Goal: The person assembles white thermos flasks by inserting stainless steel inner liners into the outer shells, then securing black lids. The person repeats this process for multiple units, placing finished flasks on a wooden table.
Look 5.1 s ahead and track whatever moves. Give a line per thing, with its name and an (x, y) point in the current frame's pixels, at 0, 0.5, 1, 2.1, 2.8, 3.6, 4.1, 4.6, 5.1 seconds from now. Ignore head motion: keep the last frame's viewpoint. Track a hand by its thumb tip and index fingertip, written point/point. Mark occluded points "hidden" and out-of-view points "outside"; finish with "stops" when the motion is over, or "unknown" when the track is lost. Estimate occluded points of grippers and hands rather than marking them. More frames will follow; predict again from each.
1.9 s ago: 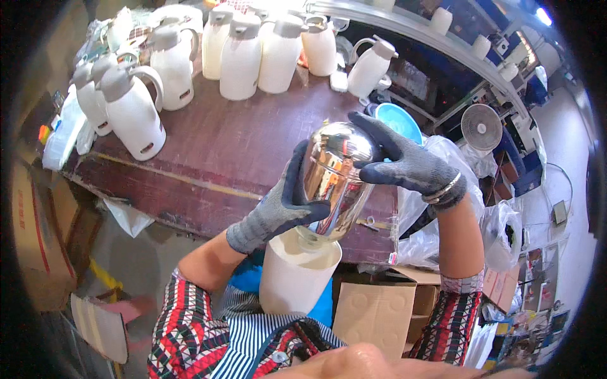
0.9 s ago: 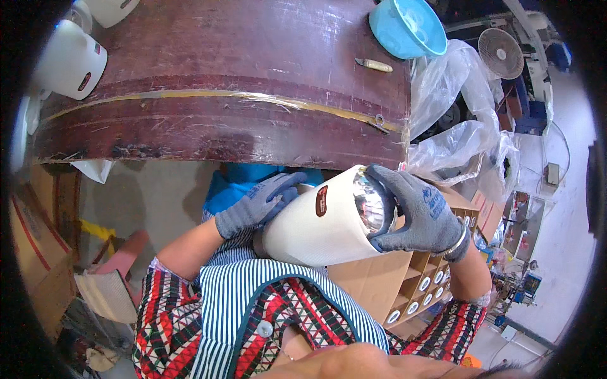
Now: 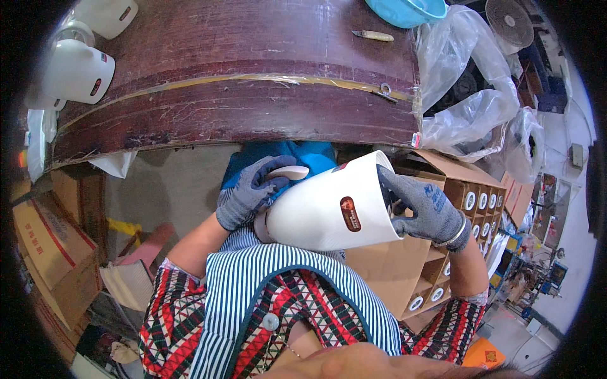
white thermos shell: (324, 208) (320, 211) (307, 189) (317, 160) (310, 176) stops
shiny silver inner liner: (387, 199) (369, 200) (335, 196) (331, 142) (323, 144) (323, 144) (323, 144) hidden hidden
round black base lid: hidden hidden hidden hidden hidden (330, 11) (362, 91) (337, 129) (333, 133)
left hand: (282, 182)/(290, 161) (280, 190)/(288, 166) (255, 155)/(253, 140) (289, 131)/(286, 146) (253, 77)/(263, 78) (329, 22)/(344, 1) (326, 120)/(358, 65) (313, 153)/(328, 116) (315, 164)/(324, 129)
right hand: (383, 226)/(379, 173) (365, 232)/(367, 184) (344, 226)/(359, 180) (425, 114)/(425, 113) (416, 111)/(418, 109) (356, 40)/(339, 8) (402, 95)/(399, 62) (368, 164)/(357, 118) (365, 172)/(353, 135)

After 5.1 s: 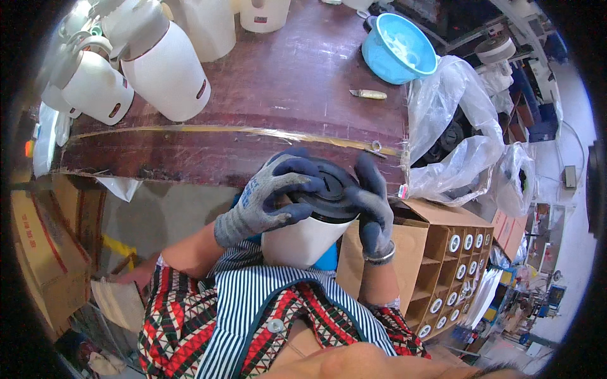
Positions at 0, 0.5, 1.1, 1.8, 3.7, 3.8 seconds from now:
white thermos shell: (302, 232) (294, 227) (304, 216) (327, 271) (274, 239) (275, 240)
round black base lid: (324, 189) (319, 191) (321, 186) (380, 265) (332, 239) (333, 239)
left hand: (307, 215)/(317, 185) (303, 171)/(323, 165) (301, 153)/(318, 148) (294, 261)/(294, 240) (226, 206)/(226, 196) (228, 203)/(229, 194)
right hand: (350, 223)/(342, 191) (302, 269)/(300, 221) (336, 252)/(330, 199) (378, 276)/(368, 244) (334, 268)/(328, 219) (336, 265)/(327, 216)

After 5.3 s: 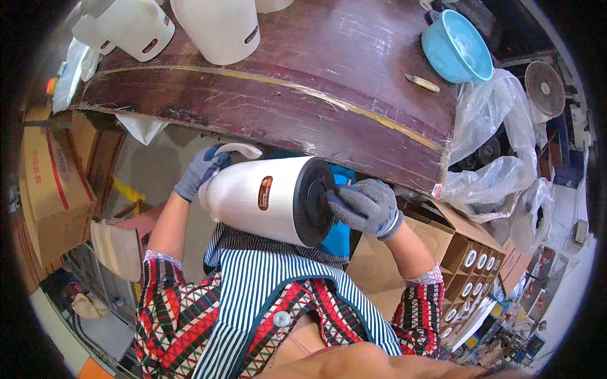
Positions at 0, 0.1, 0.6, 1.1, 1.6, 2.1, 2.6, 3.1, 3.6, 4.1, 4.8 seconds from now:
white thermos shell: (261, 199) (263, 205) (231, 168) (120, 61) (113, 57) stops
small metal key tool: (333, 193) (334, 198) (374, 167) (404, 144) (424, 127) stops
white thermos shell: (218, 27) (218, 27) (218, 27) (218, 27) (218, 27) (333, 181) (342, 204) (358, 212) (341, 190) (341, 190) (352, 206)
shiny silver inner liner: hidden hidden hidden hidden hidden hidden (415, 347) (423, 348) (410, 77) (416, 108) (403, 198)
left hand: (226, 155)/(229, 153) (228, 155)/(232, 152) (189, 146)/(187, 113) (121, 18)/(125, 19) outside (222, 154)/(223, 117) (321, 150)/(316, 152) (335, 150)/(340, 153) (366, 75)/(397, 67) (404, 109)/(403, 62) (343, 183)/(355, 168)
right hand: (340, 208)/(326, 204) (336, 215)/(320, 209) (380, 169)/(379, 161) (420, 131)/(422, 119) (389, 138)/(401, 115) (344, 237)/(383, 218) (418, 304)/(435, 299) (420, 347)/(438, 337) (429, 159)/(460, 146) (442, 114)/(452, 45) (406, 230)/(396, 178)

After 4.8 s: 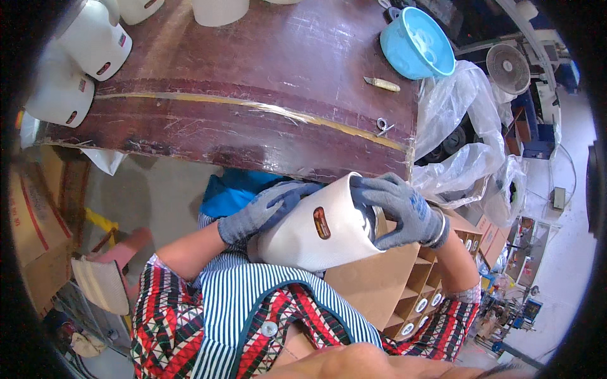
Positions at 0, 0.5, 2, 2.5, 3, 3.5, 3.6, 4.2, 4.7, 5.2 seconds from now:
white thermos shell: (313, 227) (323, 242) (298, 195) (300, 208) (300, 208) (300, 208) (300, 208) (300, 208) (300, 208) (283, 204)
shiny silver inner liner: (366, 216) (383, 237) (323, 184) (328, 177) (328, 177) (328, 177) (328, 177) hidden hidden hidden
round black base lid: hidden hidden hidden (422, 100) (386, 86) (388, 83) (397, 99) (338, 165) (336, 167) (320, 161)
left hand: (301, 202)/(313, 182) (278, 209)/(286, 190) (280, 155)/(292, 171) (372, 108)/(373, 72) (387, 128)/(408, 69) (369, 138)/(382, 80) (364, 139)/(386, 85) (321, 171)/(339, 146) (323, 188)/(332, 169) (305, 125)/(327, 126)
right hand: (374, 244)/(357, 194) (381, 264)/(375, 217) (430, 128)/(435, 136) (444, 125)/(440, 115) (370, 100)/(385, 61) (382, 116)/(414, 85) (400, 114)/(392, 91) (369, 186)/(352, 152) (372, 177)/(338, 149) (295, 240)/(307, 184)

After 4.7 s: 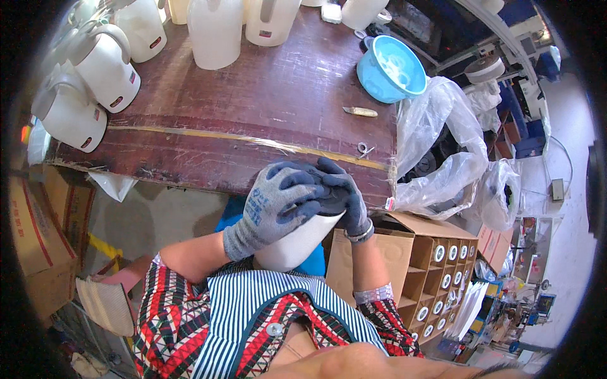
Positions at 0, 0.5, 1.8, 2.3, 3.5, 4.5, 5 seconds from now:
white thermos shell: (294, 237) (279, 226) (292, 222) (287, 233) (297, 224) (295, 224) (287, 224)
round black base lid: (321, 189) (306, 185) (315, 191) (316, 187) (314, 192) (302, 202) (303, 192)
left hand: (310, 207)/(316, 190) (293, 156)/(312, 155) (293, 183)/(310, 169) (317, 179)/(335, 174) (289, 181)/(306, 170) (310, 157)/(330, 181) (279, 152)/(309, 168)
right hand: (353, 194)/(322, 174) (289, 251)/(295, 204) (321, 253)/(314, 203) (272, 257)/(260, 202) (342, 257)/(327, 210) (356, 181)/(363, 154) (308, 238)/(303, 203)

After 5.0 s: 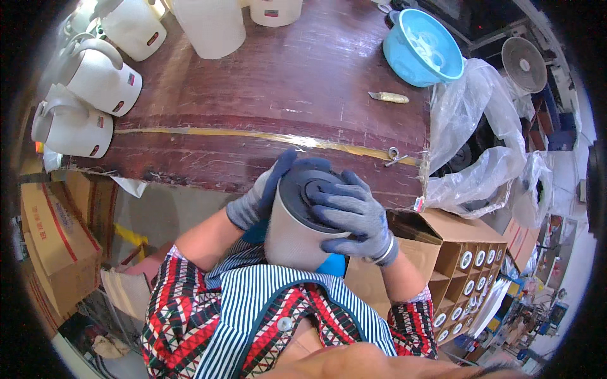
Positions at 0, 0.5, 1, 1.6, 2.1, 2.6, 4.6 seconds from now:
small metal key tool: (395, 157) (395, 157) (395, 157) (395, 157) (379, 195) (337, 225) hidden
white thermos shell: (299, 232) (299, 244) (328, 259) (322, 230) (285, 224) (280, 234) hidden
round black base lid: (317, 197) (341, 222) (393, 255) (377, 221) (339, 218) (332, 227) hidden
white thermos shell: (276, 10) (276, 10) (276, 10) (276, 10) (276, 10) hidden (334, 17)
left hand: (293, 148)/(329, 164) (299, 211)/(316, 192) (311, 228)/(320, 208) (279, 203)/(284, 185) (244, 192)/(253, 179) (232, 209)/(232, 197) outside
right hand: (321, 248)/(316, 211) (333, 282)/(345, 237) (367, 289)/(393, 243) (393, 176)/(408, 146) (371, 204)/(372, 192) (339, 235)/(337, 220) (378, 182)/(394, 159)

